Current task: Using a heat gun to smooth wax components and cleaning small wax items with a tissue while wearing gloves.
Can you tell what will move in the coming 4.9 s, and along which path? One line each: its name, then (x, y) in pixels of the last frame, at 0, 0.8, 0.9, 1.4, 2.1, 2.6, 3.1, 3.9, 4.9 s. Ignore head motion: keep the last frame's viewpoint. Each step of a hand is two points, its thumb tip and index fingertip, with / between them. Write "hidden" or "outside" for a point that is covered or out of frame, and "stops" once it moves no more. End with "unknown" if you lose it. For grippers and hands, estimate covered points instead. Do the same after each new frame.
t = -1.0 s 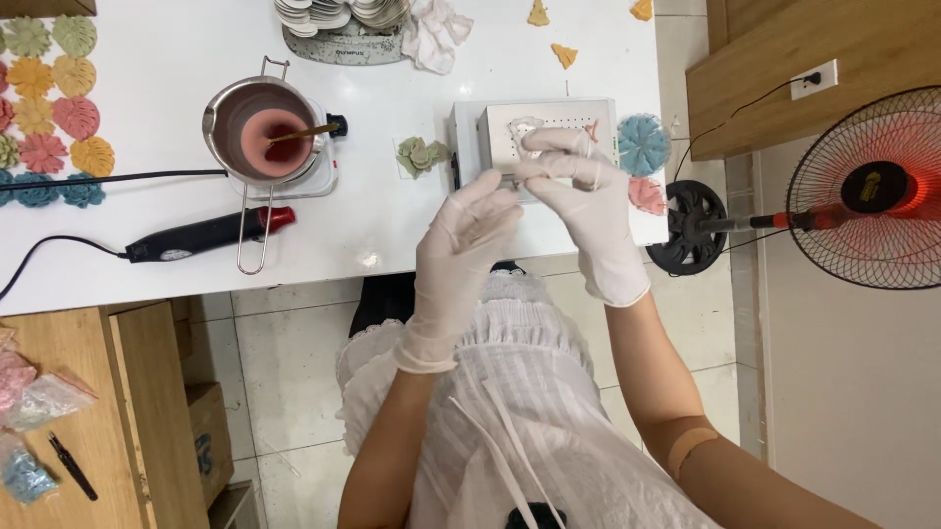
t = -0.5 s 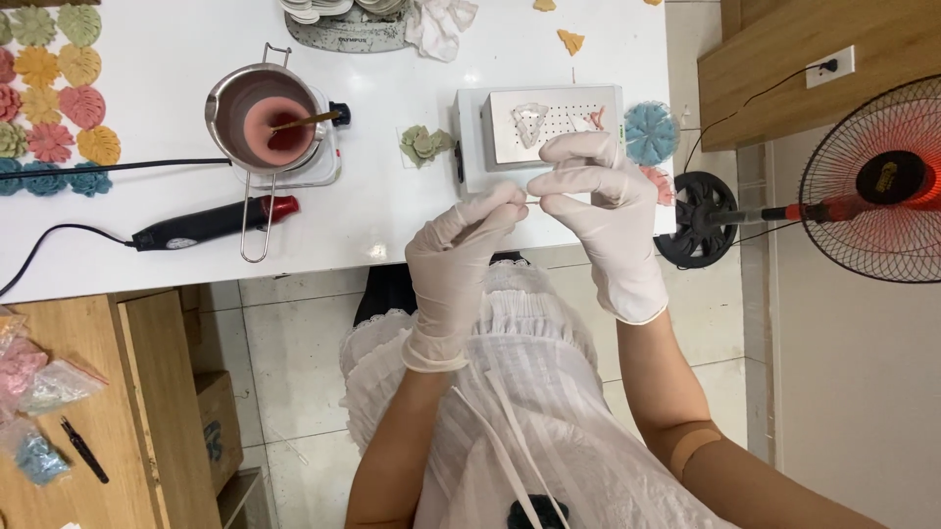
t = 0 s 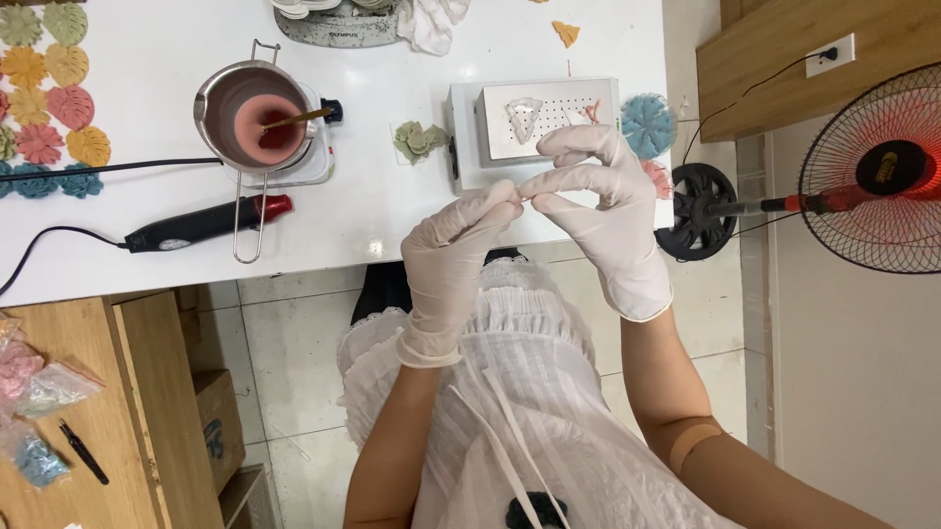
small thin wick piece: (523, 198) (531, 109) (529, 108) (527, 109) (525, 113) hidden hidden hidden hidden
wooden stirring stick: (297, 119) (297, 119) (297, 119) (297, 119) (297, 119) (297, 119) (297, 119) (297, 119) (275, 117)
left hand: (508, 214)/(501, 187) (430, 229)/(418, 202) (428, 227)/(416, 200) (431, 224)/(419, 197) (430, 220)/(420, 197) (658, 277)/(616, 235) (675, 296)/(681, 282) outside (234, 185)/(289, 195)
right hand: (533, 206)/(530, 187) (546, 114)/(550, 103) (541, 115)/(540, 99) (540, 115)/(534, 98) (536, 122)/(535, 97) (839, 111)/(806, 16) outside (329, 355)/(347, 336) (299, 94)/(302, 93)

